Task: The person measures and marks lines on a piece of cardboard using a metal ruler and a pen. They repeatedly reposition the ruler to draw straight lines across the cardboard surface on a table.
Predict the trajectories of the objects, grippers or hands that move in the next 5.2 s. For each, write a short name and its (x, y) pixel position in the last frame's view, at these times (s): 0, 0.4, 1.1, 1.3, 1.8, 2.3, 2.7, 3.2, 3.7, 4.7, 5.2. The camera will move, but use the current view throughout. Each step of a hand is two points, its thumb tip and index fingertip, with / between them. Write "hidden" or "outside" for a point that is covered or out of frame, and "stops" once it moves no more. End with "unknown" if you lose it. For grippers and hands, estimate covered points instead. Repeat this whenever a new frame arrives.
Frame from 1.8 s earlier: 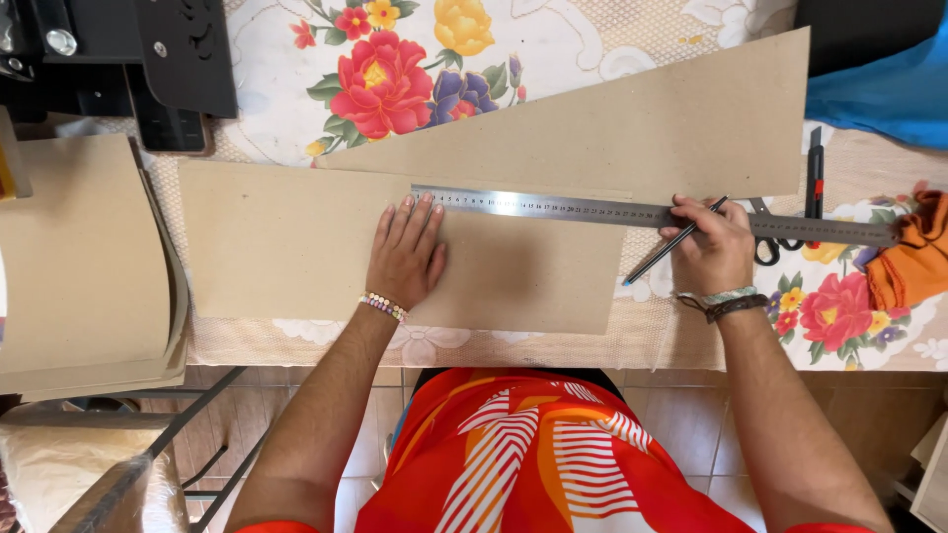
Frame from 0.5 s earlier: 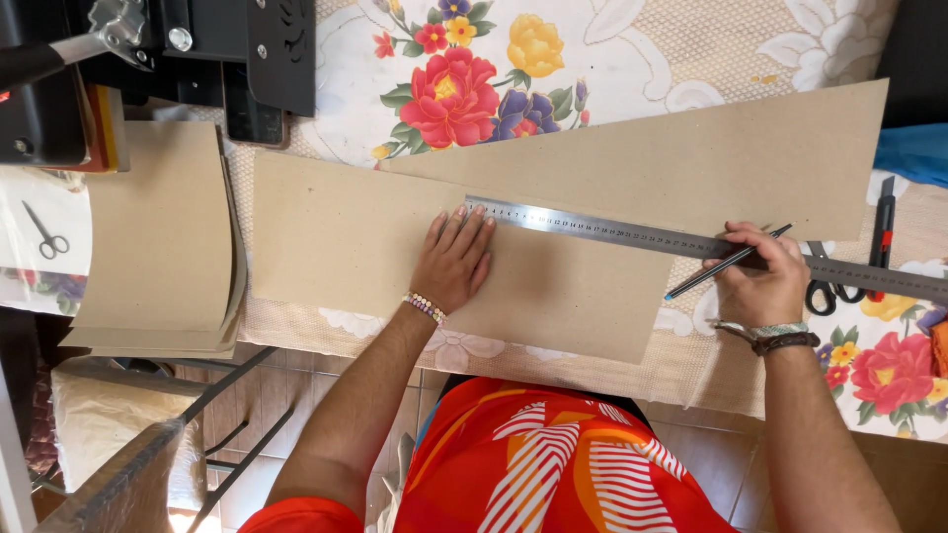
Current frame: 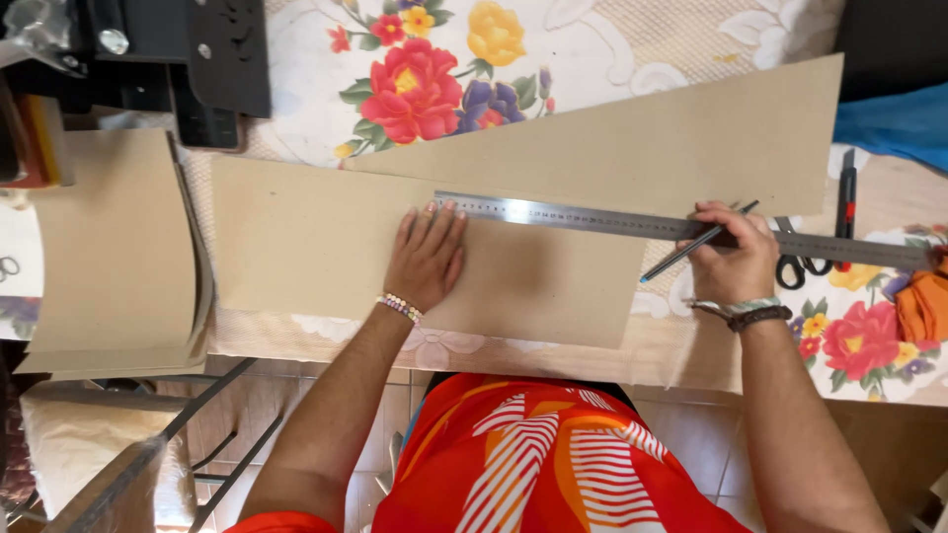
long metal ruler: (678, 230) (677, 228) (677, 228) (677, 228) (679, 225) (682, 226) (683, 226) (682, 226) (685, 226) (672, 282) (659, 319)
black pen with blue end: (699, 241) (698, 241) (762, 235) (814, 265) (748, 211) (736, 210) (735, 210) (734, 212) (704, 220) (690, 309) (705, 370)
cardboard sheet with folded end: (634, 157) (634, 157) (634, 157) (634, 157) (634, 157) (634, 157) (634, 157) (634, 157) (634, 157) (569, 185) (589, 197)
left hand: (461, 247)/(464, 215) (461, 247)/(467, 213) (460, 246)/(466, 212) (460, 245)/(464, 213) (461, 244)/(465, 211) (460, 246)/(465, 211) (460, 246)/(466, 211) (459, 247)/(466, 211) (460, 247)/(467, 211) (361, 210)/(355, 186) (395, 155)/(387, 147)
right hand: (680, 241)/(697, 220) (682, 241)/(698, 216) (767, 210)/(789, 178) (807, 222)/(810, 192) (689, 199)/(681, 204) (680, 199)/(672, 207) (679, 199)/(670, 207) (677, 199)/(669, 207) (688, 202)/(677, 198) (674, 303)/(685, 290) (687, 353)/(703, 350)

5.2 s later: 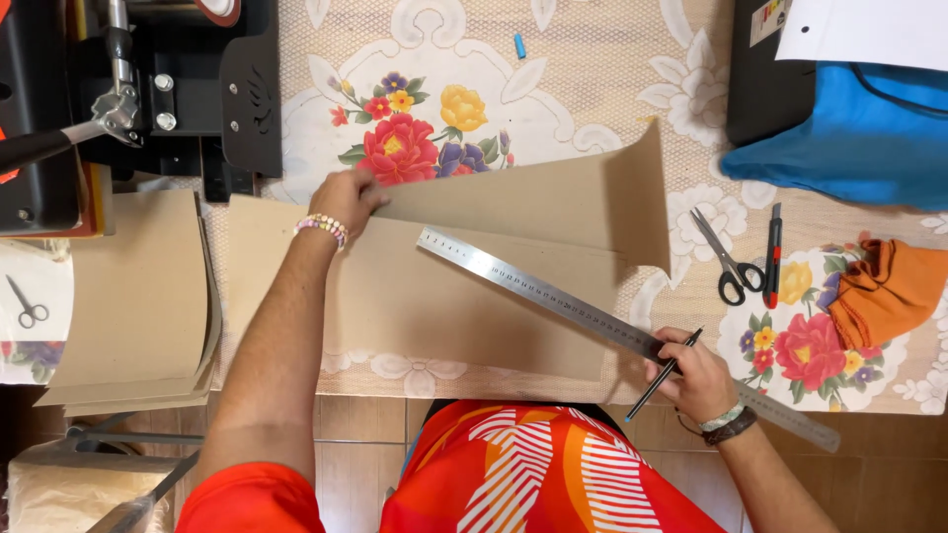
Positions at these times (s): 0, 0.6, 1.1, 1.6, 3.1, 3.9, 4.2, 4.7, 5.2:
long metal ruler: (619, 332) (590, 280) (667, 234) (582, 306) (733, 257) (759, 233) (609, 287) (597, 317) (585, 299)
black pen with blue end: (664, 375) (625, 329) (681, 300) (619, 356) (715, 388) (798, 420) (697, 397) (611, 345) (656, 330)
flat cardboard sheet: (418, 290) (436, 284) (455, 287) (523, 282) (535, 278) (337, 216) (452, 303) (430, 297) (426, 302)
left hand: (383, 201)/(377, 196) (318, 243)/(259, 239) (294, 266)/(257, 271) (322, 256)/(319, 246) (501, 222)/(519, 182) (314, 401)/(292, 396) (484, 368)/(471, 390) (444, 365)/(431, 393) (510, 319)/(513, 291)
right hand: (647, 361)/(660, 356) (611, 311)/(626, 305) (679, 280)/(690, 277) (605, 337)/(610, 335) (707, 357)/(734, 360) (736, 381)/(814, 371) (656, 372)/(692, 362) (591, 328)/(607, 325) (638, 317)/(665, 309)

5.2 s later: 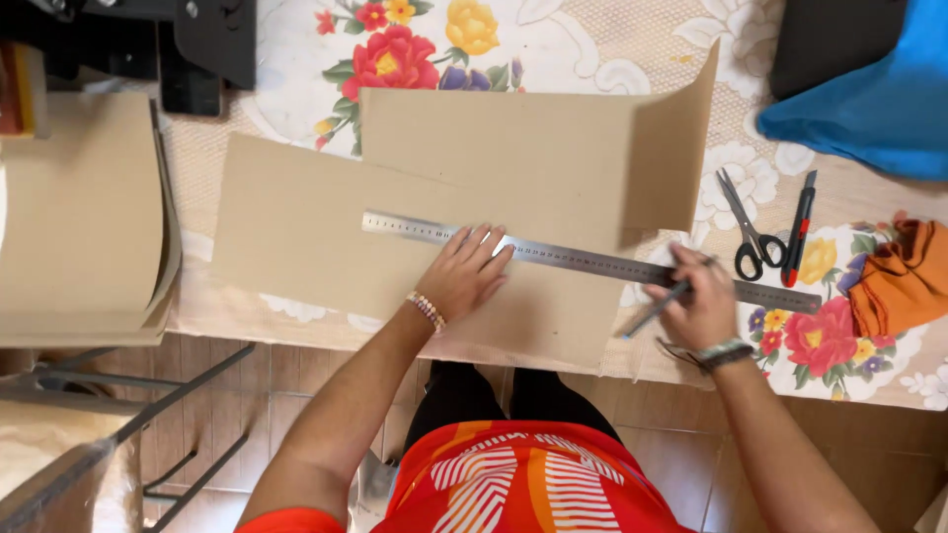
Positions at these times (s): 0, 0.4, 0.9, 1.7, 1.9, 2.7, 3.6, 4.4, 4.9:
long metal ruler: (590, 262) (585, 264) (625, 264) (638, 259) (634, 256) (633, 252) (636, 247) (639, 245) (625, 242)
black pen with blue end: (664, 301) (636, 301) (685, 301) (708, 310) (687, 303) (664, 291) (667, 282) (668, 281) (536, 233)
left hand: (505, 278)/(511, 248) (505, 283)/(515, 259) (502, 280)/(505, 240) (497, 276)/(506, 237) (497, 274)/(506, 235) (494, 271)/(500, 233) stops
right hand: (645, 286)/(675, 278) (617, 288)/(635, 281) (666, 282)/(683, 279) (696, 283)/(705, 283) (663, 281)/(684, 281) (647, 264)/(659, 266) (645, 258)/(668, 258) (645, 256)/(669, 255) (482, 205)/(480, 197)

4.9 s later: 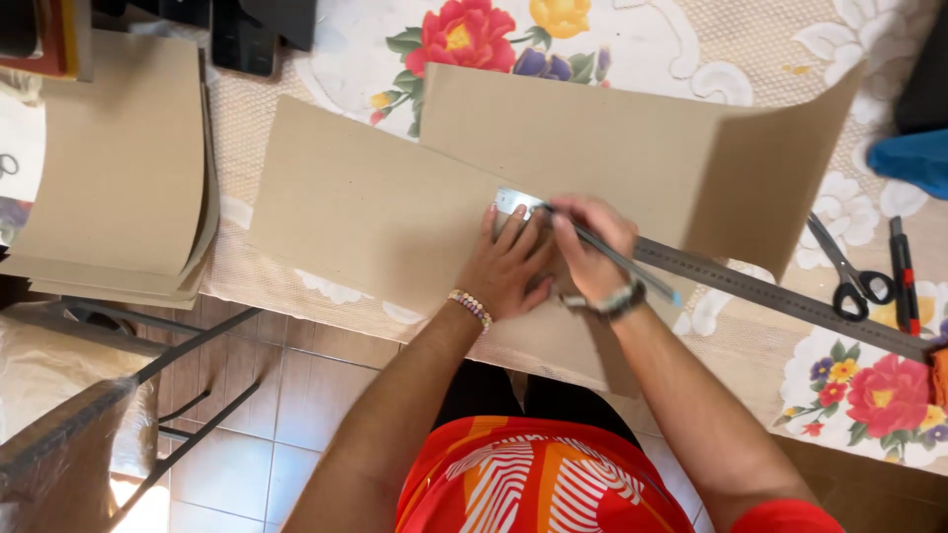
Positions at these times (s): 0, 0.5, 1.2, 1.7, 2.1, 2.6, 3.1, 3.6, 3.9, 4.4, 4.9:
black pen with blue end: (610, 253) (578, 176) (721, 320) (724, 303) (725, 304) (583, 206) (567, 178) (564, 179) (563, 179) (626, 278) (755, 316)
left hand: (549, 282)/(558, 238) (550, 286)/(552, 240) (552, 281)/(562, 228) (552, 280)/(562, 226) (553, 281)/(562, 225) (549, 284)/(558, 229) (550, 282)/(548, 235) (550, 281)/(548, 233) (550, 280)/(549, 233) (549, 275)/(552, 225) (383, 193)/(330, 149)
right hand: (554, 215)/(552, 204) (512, 180)/(511, 174) (710, 290)/(719, 290) (710, 275)/(727, 280) (710, 278)/(727, 273) (521, 185)/(525, 177) (512, 171)/(510, 172) (509, 171)/(509, 172) (507, 170)/(507, 170) (623, 235)/(614, 230) (733, 303)/(758, 295)

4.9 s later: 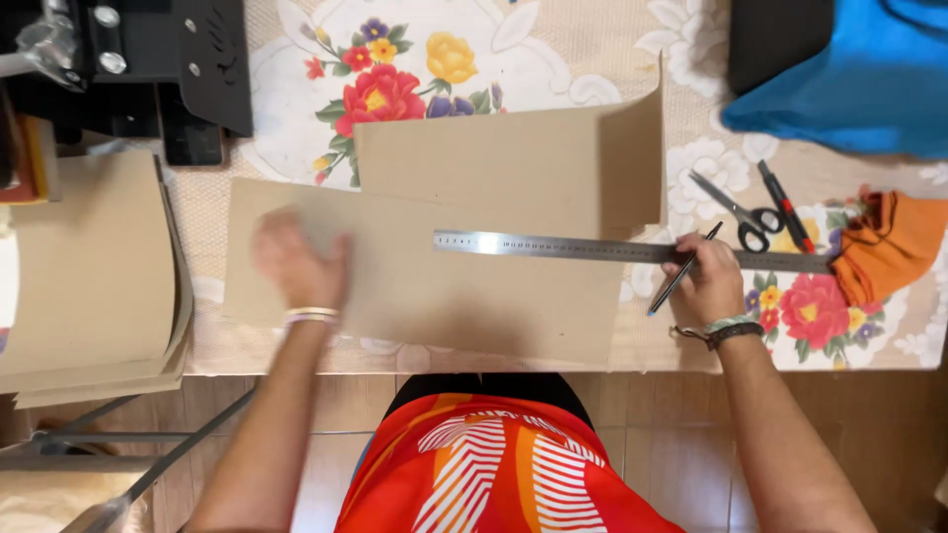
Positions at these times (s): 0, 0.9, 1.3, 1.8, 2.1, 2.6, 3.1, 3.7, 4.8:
long metal ruler: (634, 252) (654, 291) (536, 274) (481, 234) (479, 226) (486, 220) (484, 220) (481, 220) (471, 223)
black pen with blue end: (684, 268) (683, 311) (546, 288) (513, 249) (499, 245) (502, 243) (502, 241) (500, 238) (375, 199)
flat cardboard sheet: (424, 274) (442, 276) (466, 279) stops
left hand: (341, 239)/(287, 211) (233, 241)/(238, 242) (245, 255)/(256, 245) (349, 254)/(346, 223) stops
right hand: (664, 263)/(680, 250) (693, 293)/(683, 305) (549, 272)/(540, 280) (511, 234)/(510, 237) (477, 239)/(502, 236) (484, 227)/(503, 232) (486, 226)/(503, 231) (483, 226)/(502, 229) (326, 189)/(327, 175)

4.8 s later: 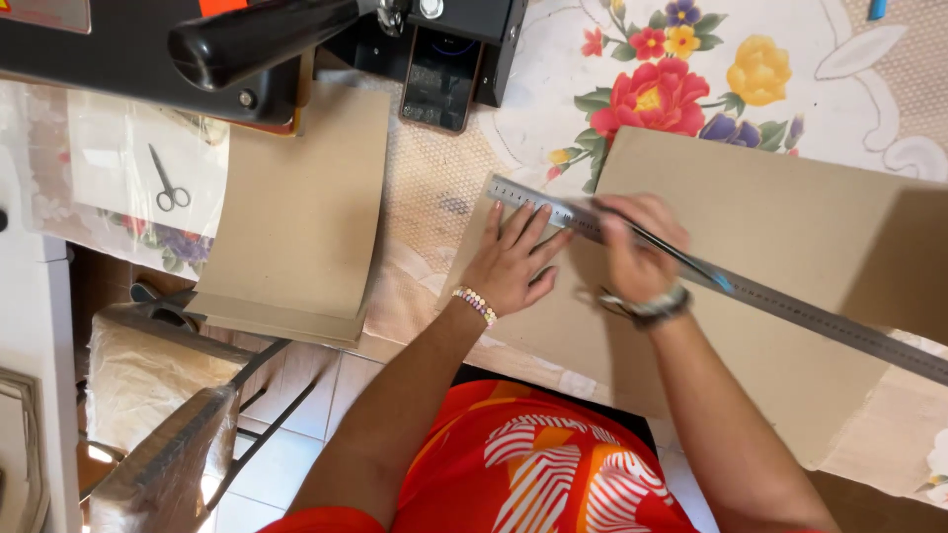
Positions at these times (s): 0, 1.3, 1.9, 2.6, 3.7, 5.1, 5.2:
long metal ruler: (726, 284) (719, 278) (721, 280) (711, 290) (820, 434) (729, 346) (723, 344)
black pen with blue end: (662, 246) (553, 155) (561, 156) (806, 342) (881, 524) (798, 437) (790, 435)
flat cardboard sheet: (667, 326) (667, 326) (667, 326) (649, 319) (657, 330) (716, 223) (727, 226)
left hand: (553, 269)/(569, 233) (556, 268)/(539, 255) (554, 268)/(540, 255) (584, 218)/(580, 215) (549, 226)/(549, 229) (544, 243)/(551, 214) (611, 259)/(623, 226)
right hand: (602, 215)/(605, 197) (508, 158)/(507, 169) (512, 154)/(511, 159) (779, 329)/(805, 312) (873, 501)/(885, 502) (758, 396)/(794, 416) (752, 393)/(786, 413)

